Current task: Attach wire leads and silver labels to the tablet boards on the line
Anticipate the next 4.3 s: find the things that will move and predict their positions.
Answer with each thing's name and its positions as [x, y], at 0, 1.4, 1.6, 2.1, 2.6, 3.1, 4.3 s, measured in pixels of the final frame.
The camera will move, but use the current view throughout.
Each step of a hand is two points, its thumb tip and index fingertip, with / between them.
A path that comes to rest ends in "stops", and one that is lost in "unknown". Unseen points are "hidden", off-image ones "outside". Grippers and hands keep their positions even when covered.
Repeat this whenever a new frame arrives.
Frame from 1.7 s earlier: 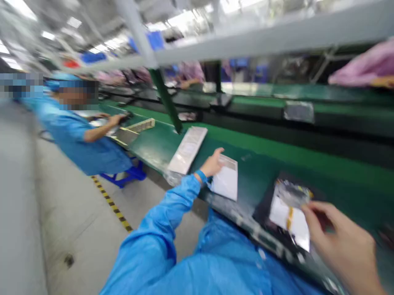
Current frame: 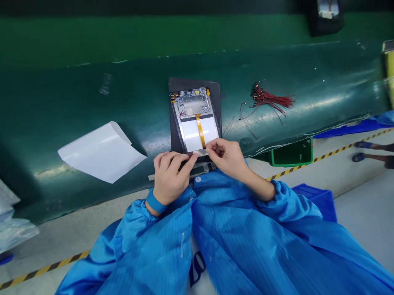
open tablet on black pad: [196, 120] [196, 120] [196, 120] [196, 120] [196, 120] [196, 120] [215, 4]
silver label strip: [198, 153] [198, 153] [198, 152] [206, 150] [203, 151] [203, 151] hidden
left hand: [188, 163]/[198, 155] [191, 159]/[195, 158] [189, 159]/[198, 151] [203, 168]/[212, 149] [199, 161]/[210, 148] [195, 168]/[209, 153] [99, 164]/[88, 131]
right hand: [208, 151]/[208, 153] [207, 149]/[207, 151] [211, 149]/[209, 147] [218, 149]/[219, 143] [218, 149]/[220, 143] [219, 149]/[220, 144] [240, 4]/outside

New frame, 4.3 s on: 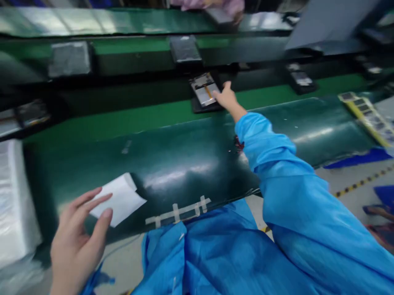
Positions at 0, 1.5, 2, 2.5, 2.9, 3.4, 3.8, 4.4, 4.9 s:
open tablet on black pad: [205, 90] [230, 90] stops
open tablet on black pad: [22, 119] [22, 119] [79, 144] [132, 167] [169, 183] [180, 164] stops
white label backing sheet: [118, 199] [116, 157] [114, 157] [94, 191] [144, 224] [175, 220] [172, 225] [164, 233] [158, 239]
left hand: [115, 212]/[114, 191] [68, 143]/[66, 141] [58, 142]/[70, 140] [36, 209]/[56, 165] [128, 226]/[137, 183] [170, 221]/[143, 197] [174, 236]/[134, 207] unknown
right hand: [219, 92]/[225, 85] [59, 101]/[64, 102] unknown

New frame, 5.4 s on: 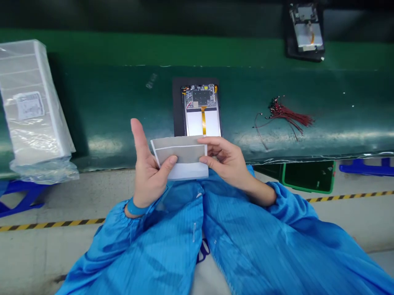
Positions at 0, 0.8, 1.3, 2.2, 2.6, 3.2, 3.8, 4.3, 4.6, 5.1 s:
white label backing sheet: [181, 157] [191, 165] [191, 163] [150, 140] [140, 127] stops
silver label strip: hidden [192, 153] [191, 152] [206, 134] [204, 141] [198, 142] [198, 141] [197, 140] [197, 140] [203, 140]
right hand: [199, 158]/[197, 142] [201, 150]/[203, 150] [206, 148]/[198, 148] [216, 132]/[217, 136] [210, 138]/[214, 137] [207, 141]/[211, 138] [209, 140]/[206, 134] [208, 139]/[205, 132] [209, 140]/[205, 133] [214, 140]/[211, 129]

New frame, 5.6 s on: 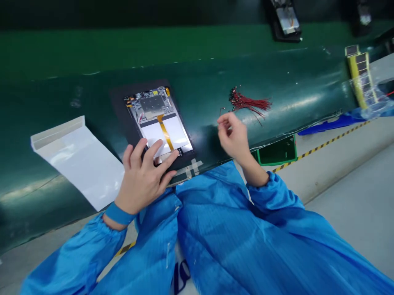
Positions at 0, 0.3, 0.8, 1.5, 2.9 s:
thin wire lead: [221, 113] [219, 114] [191, 145] [179, 154] [180, 153]
left hand: [170, 173]/[176, 154] [171, 183]/[179, 168] [193, 148]/[187, 144] [165, 163]/[168, 161] [175, 169]/[183, 159]
right hand: [218, 128]/[214, 126] [220, 112]/[220, 113] [196, 146]/[198, 151] [188, 154]/[189, 160] [191, 155]/[189, 158]

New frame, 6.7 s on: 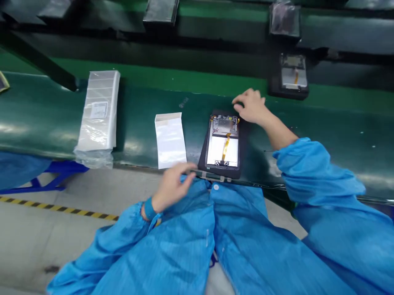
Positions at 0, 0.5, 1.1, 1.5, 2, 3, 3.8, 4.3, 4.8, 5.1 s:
white label backing sheet: [171, 141] [171, 139] [184, 169] [178, 157] [164, 106] stops
silver label strip: hidden [161, 135] [178, 159] [205, 165] [216, 163] [217, 162] [216, 162] [219, 163] stops
left hand: [196, 171]/[194, 164] [176, 140]/[149, 110] [176, 163]/[172, 170] [159, 127]/[161, 129] [189, 152]/[194, 144] [206, 173]/[216, 162] [207, 174]/[216, 162] [222, 175]/[230, 162] [212, 175]/[226, 165] [205, 173]/[217, 167]
right hand: [231, 105]/[235, 106] [178, 136]/[173, 125] [189, 158]/[187, 159] [217, 159]/[213, 160] [221, 165]/[222, 167] [224, 166]/[223, 167] [224, 164]/[224, 166] [232, 161]/[229, 158] [269, 151]/[266, 150] [266, 150]/[268, 152]

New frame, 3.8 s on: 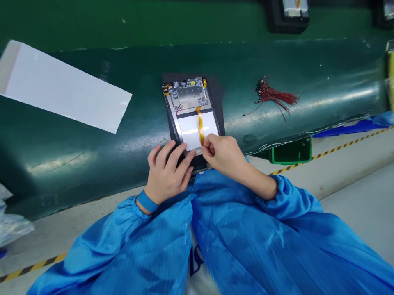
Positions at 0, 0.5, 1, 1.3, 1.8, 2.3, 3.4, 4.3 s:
silver label strip: [196, 152] [200, 151] [204, 150] [204, 150] [204, 150] [204, 150] [204, 150] hidden
thin wire lead: [251, 111] [251, 111] [251, 111] [247, 115] [215, 145] [222, 137] [214, 145] [221, 141]
left hand: [191, 169]/[197, 152] [208, 163]/[213, 145] [197, 167]/[210, 150] [187, 170]/[200, 158] [220, 147]/[212, 147] [200, 150]/[200, 142] [202, 164]/[209, 157] [216, 157]/[219, 158]
right hand: [205, 149]/[206, 151] [214, 142]/[209, 139] [251, 116]/[248, 115] [245, 114]/[246, 115] [216, 143]/[218, 149] [224, 136]/[225, 140] [217, 149]/[217, 153] [224, 142]/[219, 140]

